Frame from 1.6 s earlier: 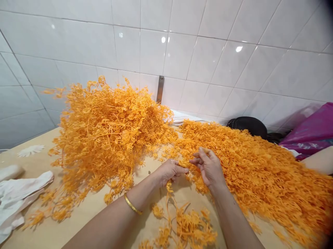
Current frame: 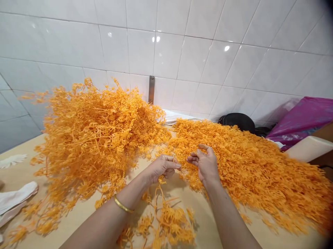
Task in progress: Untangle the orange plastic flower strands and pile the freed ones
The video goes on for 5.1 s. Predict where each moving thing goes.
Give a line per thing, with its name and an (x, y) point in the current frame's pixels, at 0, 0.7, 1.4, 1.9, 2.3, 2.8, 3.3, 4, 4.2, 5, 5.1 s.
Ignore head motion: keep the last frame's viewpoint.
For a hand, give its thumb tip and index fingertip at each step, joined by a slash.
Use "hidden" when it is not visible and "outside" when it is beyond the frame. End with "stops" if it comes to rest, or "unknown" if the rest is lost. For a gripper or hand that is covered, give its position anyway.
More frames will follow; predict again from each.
orange plastic flower strand: (162, 218) (165, 208) (163, 179) (161, 212) (158, 207) (154, 201) (158, 201) (164, 193) (164, 196) (173, 198) (174, 196)
left hand: (182, 166)/(178, 170) (182, 173)/(178, 176) (173, 156)/(174, 164) (167, 153)/(169, 157) (157, 145)/(161, 150) (150, 141)/(155, 148) (154, 143)/(157, 145) (168, 152)/(173, 151) (167, 152)/(168, 152) (177, 160)/(177, 160) (171, 156)/(174, 154)
right hand: (200, 146)/(202, 146) (206, 143)/(203, 150) (210, 161)/(210, 154) (205, 166)/(203, 152) (237, 199)/(238, 184) (161, 164)/(159, 154) (171, 153)/(170, 152) (172, 155)/(173, 163) (168, 158)/(172, 168) (175, 154)/(176, 160) (179, 152)/(179, 159)

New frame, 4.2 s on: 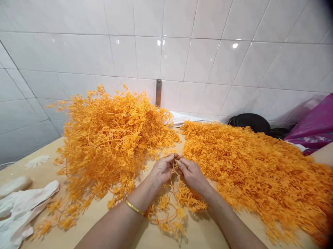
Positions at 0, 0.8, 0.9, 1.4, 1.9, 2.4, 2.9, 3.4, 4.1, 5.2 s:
orange plastic flower strand: (174, 201) (184, 202) (185, 201) (183, 211) (176, 211) (176, 215) (176, 213) (177, 210) (178, 187) (174, 195)
left hand: (176, 155)/(177, 155) (186, 163)/(187, 163) (180, 159)/(184, 158) (179, 158)/(180, 156) unknown
right hand: (177, 162)/(182, 171) (185, 158)/(185, 163) (188, 156)/(188, 162) (179, 165)/(185, 173) (177, 171)/(181, 183) (171, 173)/(167, 174) (186, 169)/(185, 178) (175, 178)/(182, 185) (192, 154)/(189, 159) (192, 153)/(193, 162)

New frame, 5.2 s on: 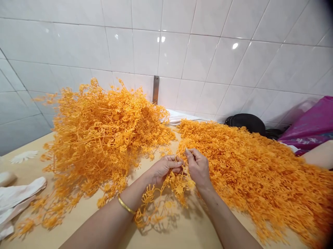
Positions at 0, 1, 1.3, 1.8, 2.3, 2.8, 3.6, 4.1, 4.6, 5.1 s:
orange plastic flower strand: (165, 194) (177, 168) (172, 163) (180, 156) (182, 154) (170, 164) (172, 161) (176, 153) (173, 154) (172, 152)
left hand: (184, 163)/(183, 166) (182, 134)/(181, 138) (177, 134)/(177, 136) (171, 134)/(170, 136) (175, 135)/(177, 135) (173, 134)/(179, 141) (167, 129)/(173, 135) (158, 131)/(163, 133) (162, 129)/(167, 132) (153, 129)/(157, 131)
right hand: (186, 151)/(187, 160) (201, 127)/(196, 129) (182, 139)/(182, 145) (189, 133)/(186, 129) (193, 134)/(194, 137) (201, 126)/(200, 132) (172, 136)/(174, 149) (193, 129)/(190, 129) (187, 131)/(188, 140) (195, 136)/(195, 140)

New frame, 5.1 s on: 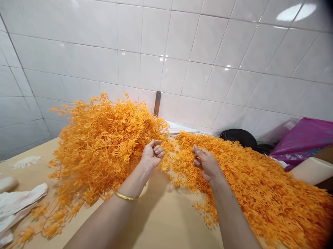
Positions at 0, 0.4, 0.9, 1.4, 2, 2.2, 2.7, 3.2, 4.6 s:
orange plastic flower strand: (172, 163) (171, 161) (171, 158) (166, 157) (165, 154) (165, 154) (166, 156) (166, 159) (161, 158)
left hand: (155, 140)/(158, 142) (159, 141)/(163, 143) (153, 138)/(158, 140) (149, 134)/(154, 137) (149, 133)/(155, 136) (149, 133)/(155, 136) (152, 134)/(158, 139) (151, 130)/(157, 136) (150, 130)/(156, 136)
right hand: (193, 148)/(193, 152) (180, 148)/(182, 157) (193, 142)/(196, 151) (176, 148)/(175, 156) (182, 168)/(183, 168) (177, 172)/(174, 163) (161, 164)/(165, 171) (161, 174)/(172, 176) (173, 181)/(184, 188)

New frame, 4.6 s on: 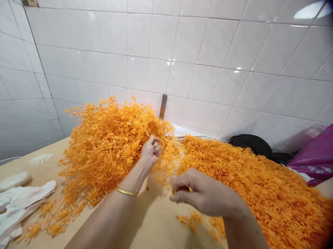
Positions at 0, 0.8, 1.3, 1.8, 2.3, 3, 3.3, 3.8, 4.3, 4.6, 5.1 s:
orange plastic flower strand: (165, 163) (183, 191) (177, 173) (176, 165) (187, 159) (176, 159) (178, 167) (180, 175) (181, 178) (180, 182) (164, 166)
left hand: (155, 133)/(160, 140) (188, 163)/(184, 176) (174, 142)/(176, 151) (175, 144)/(175, 149) (185, 146)/(189, 156) (174, 146)/(176, 148) (177, 145)/(177, 146) (183, 157)/(180, 159) (189, 161)/(181, 163) (192, 166)/(183, 167) (171, 139)/(166, 143)
right hand: (177, 189)/(189, 198) (200, 153)/(194, 160) (189, 162)/(185, 149) (191, 159)/(190, 156) (195, 145)/(188, 142) (177, 166)/(178, 159) (191, 150)/(192, 154) (186, 161)/(186, 159) unknown

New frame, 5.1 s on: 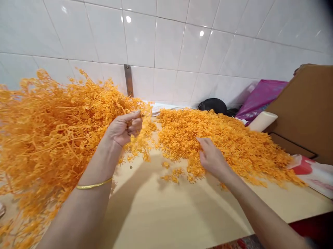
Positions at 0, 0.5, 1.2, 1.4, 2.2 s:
orange plastic flower strand: (138, 142) (152, 153) (152, 177) (150, 178) (148, 183)
left hand: (140, 113)/(135, 118) (150, 135)/(147, 140) (155, 151)/(155, 160) (157, 154)/(156, 161) (151, 153)/(153, 159)
right hand: (197, 149)/(192, 140) (163, 150)/(163, 148) (158, 156)/(157, 163) (158, 164)/(157, 163) (164, 149)/(166, 154)

